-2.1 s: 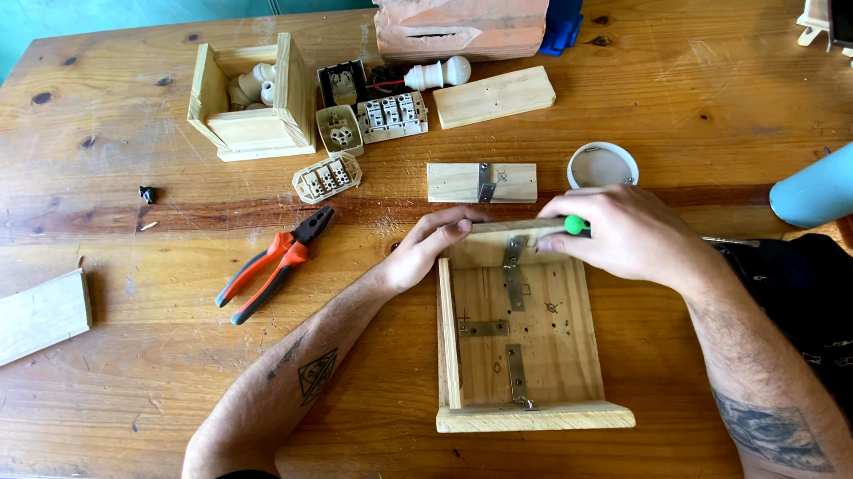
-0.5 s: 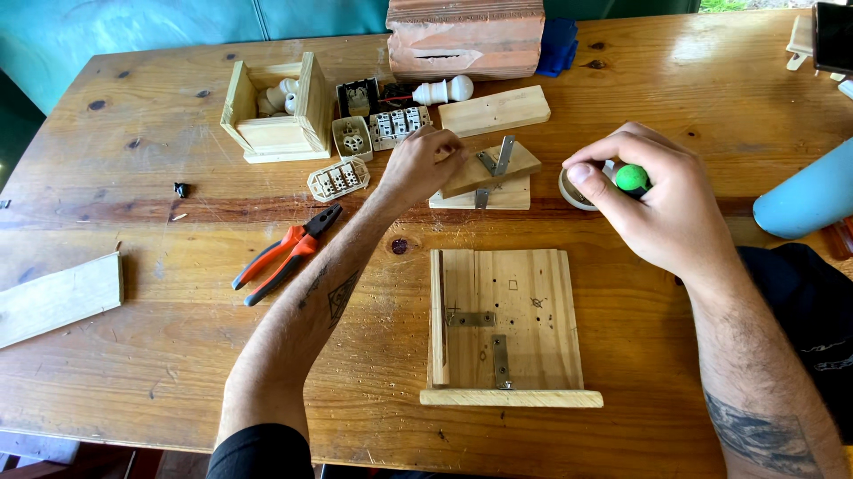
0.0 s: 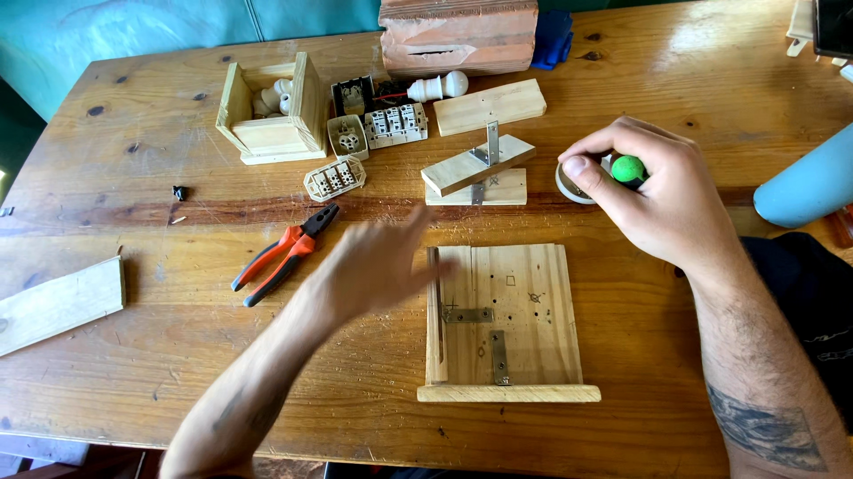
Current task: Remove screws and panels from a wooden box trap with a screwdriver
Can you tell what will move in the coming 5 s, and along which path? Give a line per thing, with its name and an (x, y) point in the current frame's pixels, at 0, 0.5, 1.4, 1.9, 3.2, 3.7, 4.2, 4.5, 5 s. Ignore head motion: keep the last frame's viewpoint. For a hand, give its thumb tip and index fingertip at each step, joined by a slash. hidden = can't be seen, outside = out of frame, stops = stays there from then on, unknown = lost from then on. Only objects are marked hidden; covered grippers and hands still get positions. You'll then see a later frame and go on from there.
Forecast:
green and black screwdriver: (628, 172) (639, 174) (530, 277) (508, 268) (526, 266) (516, 267) (526, 269) (526, 263) (514, 264)
wooden box trap base with end wall: (504, 319) (516, 336) (502, 343) stops
small wooden panel with bracket and cross mark: (435, 315) (472, 267) (512, 271) stops
left hand: (453, 249)/(438, 217) (436, 277)/(511, 240) (469, 266)/(484, 245) (464, 270)/(479, 259) stops
right hand: (572, 161)/(568, 164) (577, 166)/(573, 168) (609, 273)/(595, 305) (578, 248)/(576, 286) (546, 286)/(531, 252) (555, 275)/(539, 249) (559, 286)/(557, 261) (564, 267)/(557, 240) (550, 272)/(530, 239)

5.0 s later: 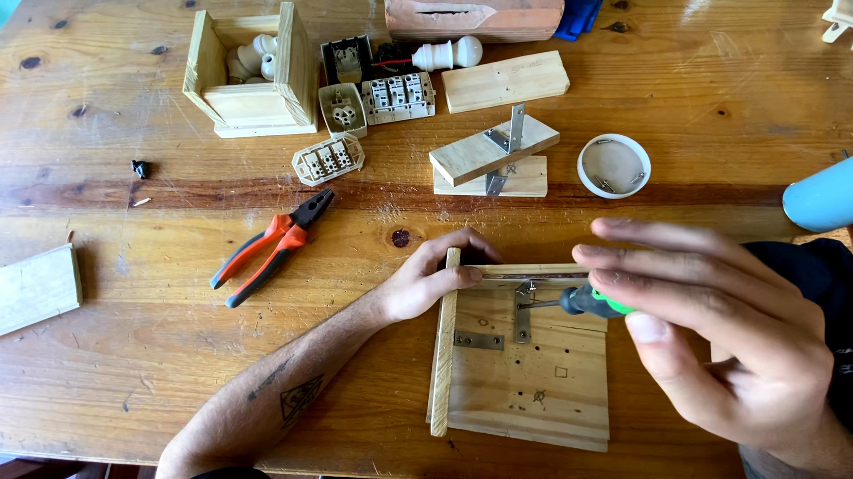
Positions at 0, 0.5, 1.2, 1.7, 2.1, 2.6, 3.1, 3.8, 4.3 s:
right hand: (626, 315)/(600, 272) (633, 329)/(598, 291) (637, 317)/(604, 278) (609, 333)/(607, 296) (616, 316)/(611, 299) (622, 326)/(617, 299) (638, 323)/(613, 297) (619, 336)/(617, 305) (640, 308)/(615, 287)

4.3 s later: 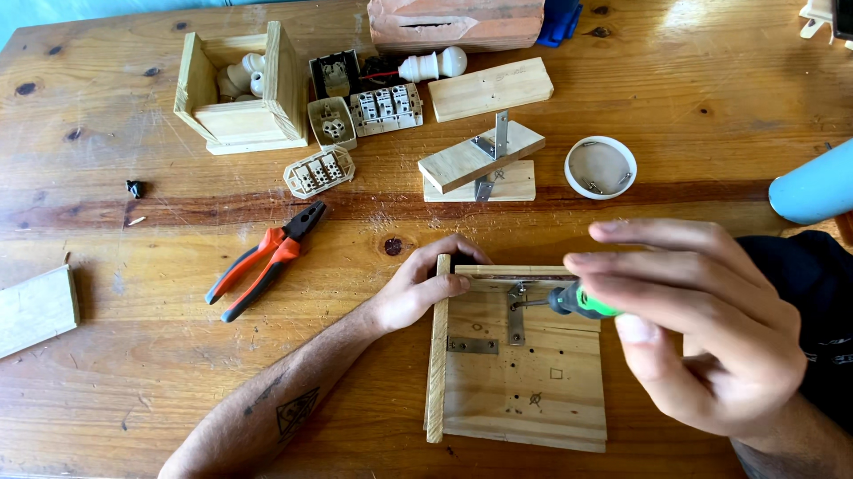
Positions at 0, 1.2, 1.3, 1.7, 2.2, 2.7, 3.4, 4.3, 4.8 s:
green and black screwdriver: (568, 299) (666, 335) (659, 334) (636, 334) (653, 170) (672, 141) (558, 341) (553, 331) (577, 330)
small metal screw: (514, 306) (514, 318) (521, 307) (566, 241) (621, 159) hidden hidden hidden hidden
right hand: (618, 308)/(594, 288) (524, 319)/(540, 330) (537, 315)/(542, 328) (540, 320)/(521, 318) (624, 164)/(628, 152) (614, 143)/(628, 152) (659, 306)/(639, 345) (577, 338)/(592, 312) (588, 314)/(634, 311)

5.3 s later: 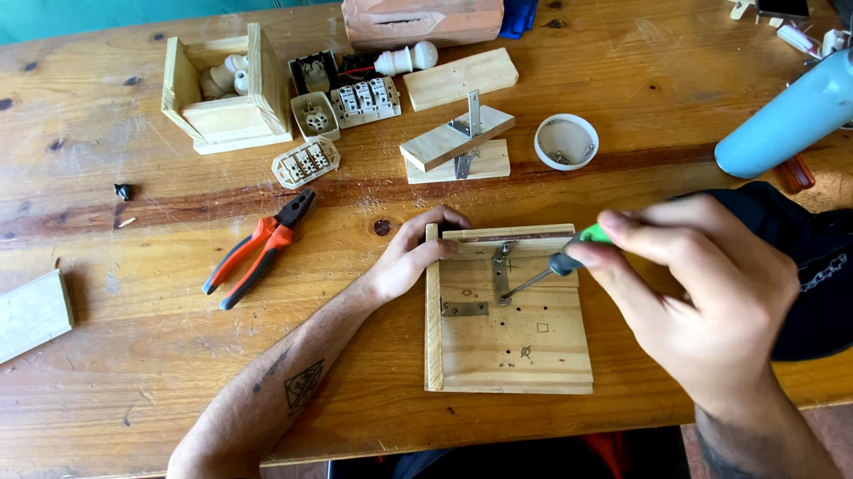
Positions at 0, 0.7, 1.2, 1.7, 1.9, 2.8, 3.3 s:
green and black screwdriver: (565, 262) (542, 274) (548, 269) (551, 276) (544, 284) (563, 265) (561, 277)
right hand: (568, 252)/(608, 232) (533, 280)/(562, 248) (555, 264)/(581, 247) (555, 279)/(577, 253) (557, 284)/(574, 270) (602, 263)/(588, 240) (613, 295)/(569, 276)

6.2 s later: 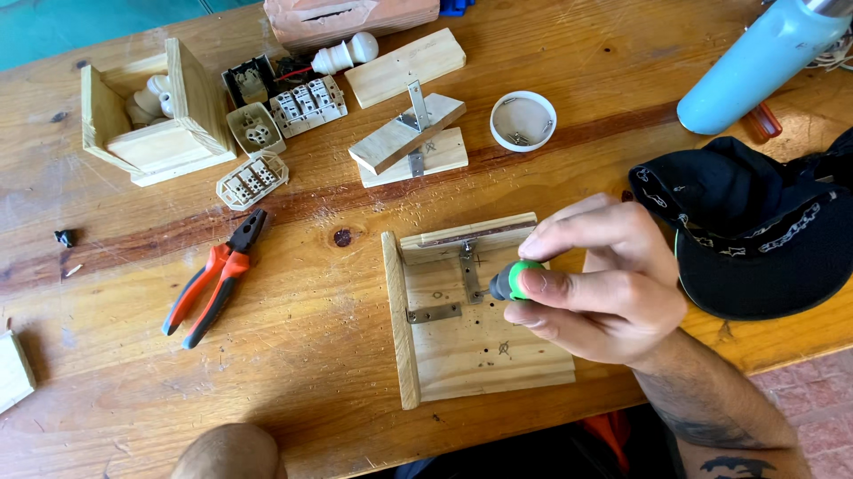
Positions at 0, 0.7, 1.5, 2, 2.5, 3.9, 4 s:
green and black screwdriver: (507, 283) (504, 276) (474, 274) (486, 265) (443, 225) (430, 216) (429, 219)
small wooden panel with bracket and cross mark: (469, 237) (499, 232) (448, 250) (451, 247) (469, 241) stops
small metal screw: (476, 295) hidden hidden hidden hidden (533, 108) (531, 114)
right hand: (516, 302)/(534, 279) (528, 281)/(536, 264) (467, 292)/(469, 265) (481, 287)/(490, 265) (504, 235)/(498, 213) (542, 117)/(543, 108) (542, 116)/(539, 108)

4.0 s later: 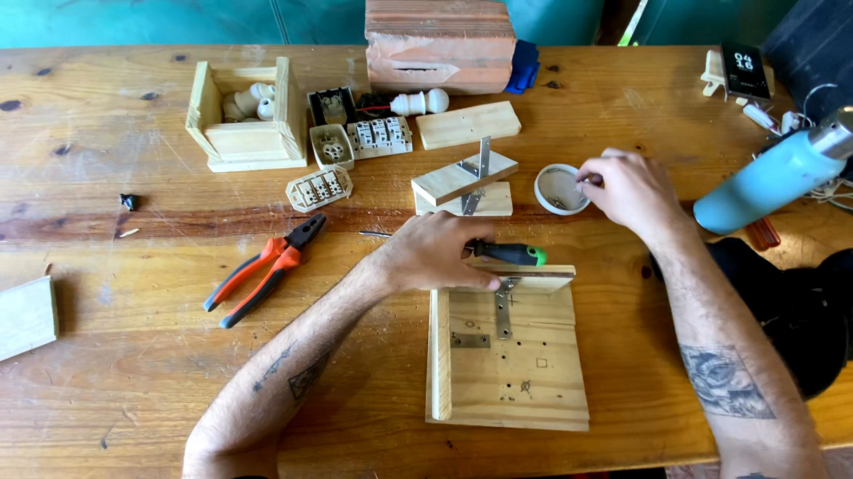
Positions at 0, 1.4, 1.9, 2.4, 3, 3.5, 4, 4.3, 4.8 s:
green and black screwdriver: (485, 250) (363, 166) (365, 148) (388, 111) (518, 232) (525, 237) (531, 233) stops
wooden box trap base with end wall: (509, 347) (509, 347) (509, 347) (490, 366) (486, 320) (482, 321) (485, 317) (487, 318) (474, 328)
small wooden panel with bracket and cross mark: (513, 278) (393, 182) (394, 183) (400, 179) stops
left hand: (497, 275)/(490, 253) (375, 177)/(356, 178) (377, 160)/(356, 158) (401, 131)/(374, 140) (525, 264)/(509, 240) (522, 259)/(521, 233) (532, 258)/(528, 217) (533, 256)/(525, 223) (472, 270)/(487, 230)
right hand: (587, 186)/(584, 179) (551, 234)/(546, 229) (476, 305)/(437, 290) (492, 292)/(487, 271) (527, 247)/(528, 226) (515, 252)/(527, 200) (542, 238)/(531, 190) (543, 239)/(529, 191) (527, 247)/(532, 202)

